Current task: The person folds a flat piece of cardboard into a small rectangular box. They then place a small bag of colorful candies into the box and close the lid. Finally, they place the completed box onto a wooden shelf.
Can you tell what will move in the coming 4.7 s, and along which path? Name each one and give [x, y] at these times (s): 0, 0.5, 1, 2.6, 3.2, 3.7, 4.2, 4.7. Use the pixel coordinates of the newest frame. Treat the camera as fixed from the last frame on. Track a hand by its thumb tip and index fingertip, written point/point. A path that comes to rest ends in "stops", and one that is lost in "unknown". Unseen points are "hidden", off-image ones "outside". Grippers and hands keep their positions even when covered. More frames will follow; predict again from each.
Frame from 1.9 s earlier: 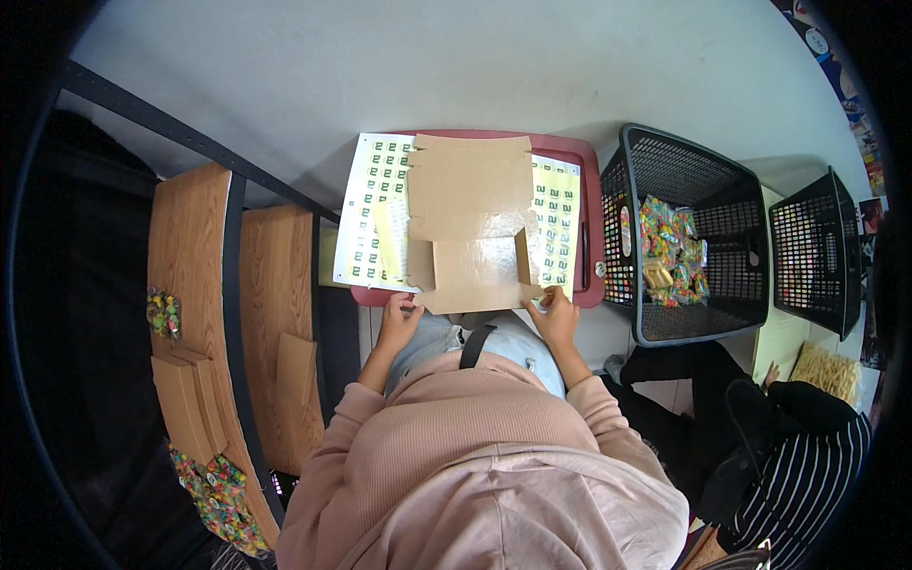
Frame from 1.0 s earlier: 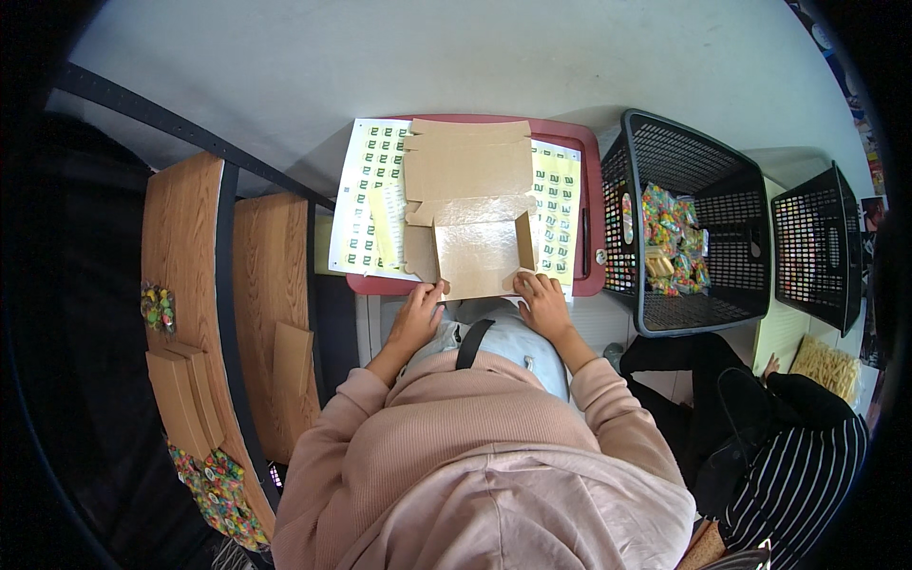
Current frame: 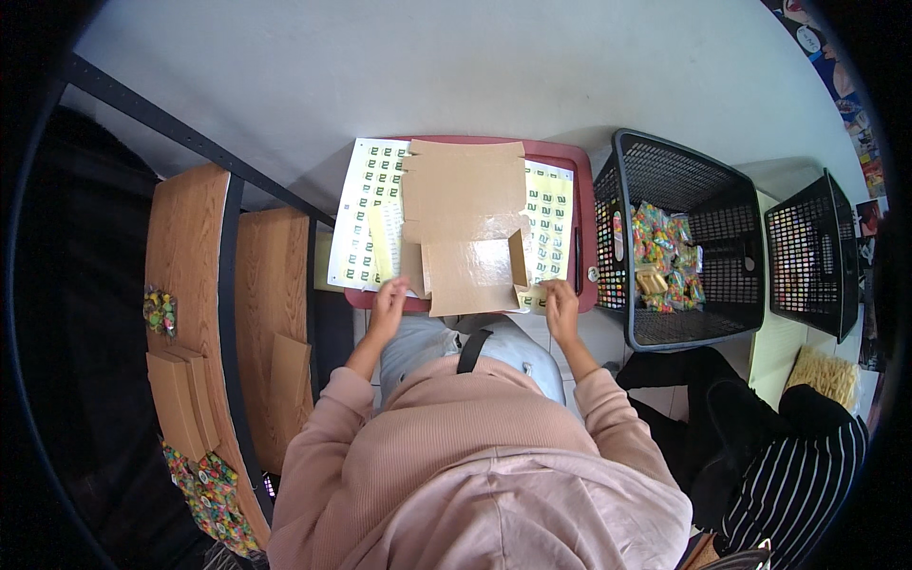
left hand: [406, 289]/[408, 278] [421, 247]/[404, 235] [436, 248]/[418, 244] [445, 249]/[418, 231] [457, 262]/[420, 225] stops
right hand: [543, 292]/[540, 283] [524, 239]/[535, 228] [519, 237]/[536, 226] [486, 253]/[507, 217] [477, 254]/[499, 214] [477, 260]/[494, 223] [474, 266]/[490, 228] [465, 272]/[486, 227]

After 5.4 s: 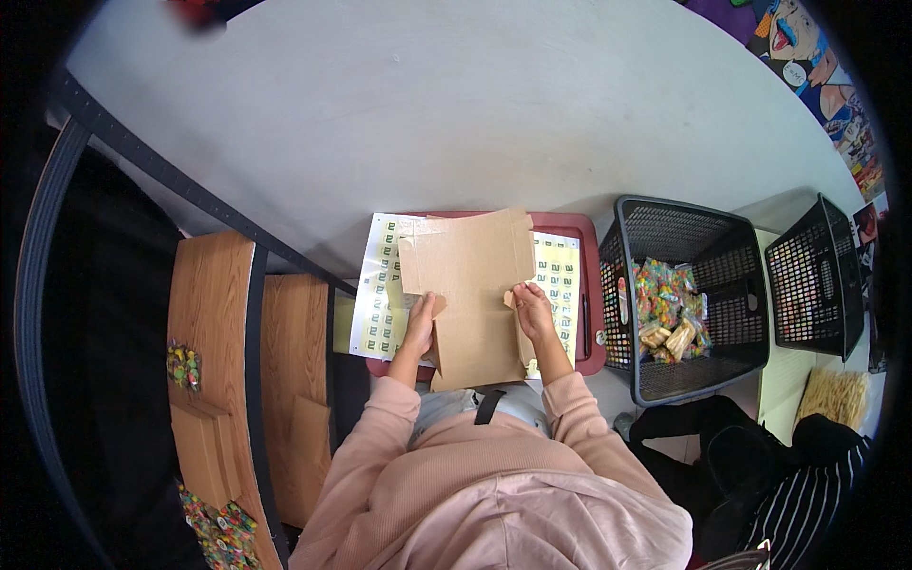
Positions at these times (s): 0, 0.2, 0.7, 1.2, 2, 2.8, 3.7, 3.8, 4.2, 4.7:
flat brown cardboard box blank: [470, 296] [463, 288] [465, 283] [472, 281] [501, 288] [481, 295] stops
left hand: [430, 292]/[438, 291] [415, 285]/[428, 284] [406, 291]/[422, 287] [416, 309]/[426, 292] [424, 354]/[431, 335] [445, 347]/[440, 336] [445, 350]/[429, 331] [445, 351]/[425, 328] [470, 365]/[430, 325] [475, 371]/[447, 323]
right hand: [520, 285]/[524, 279] [518, 277]/[512, 280] [522, 276]/[517, 283] [539, 263]/[536, 258] [459, 287]/[440, 278] [533, 329]/[549, 314] [514, 338]/[519, 325] [505, 344]/[517, 321] [498, 349]/[516, 310] [493, 351]/[516, 311]

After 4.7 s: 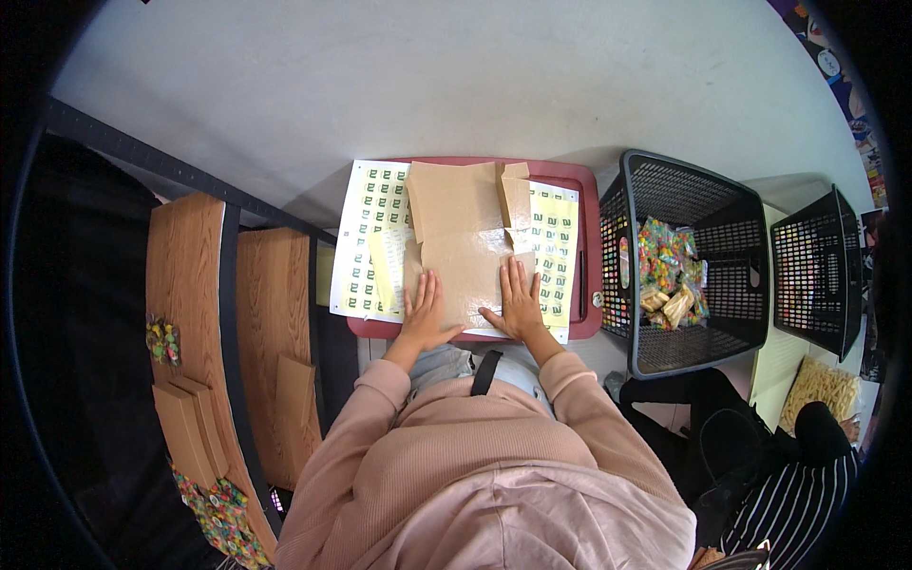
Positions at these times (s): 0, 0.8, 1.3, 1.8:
left hand: [464, 328]/[434, 276] [466, 329]/[436, 277] [425, 331]/[398, 310] [430, 331]/[417, 328]
right hand: [483, 308]/[508, 265] [482, 307]/[508, 265] [541, 306]/[550, 296] [524, 319]/[539, 315]

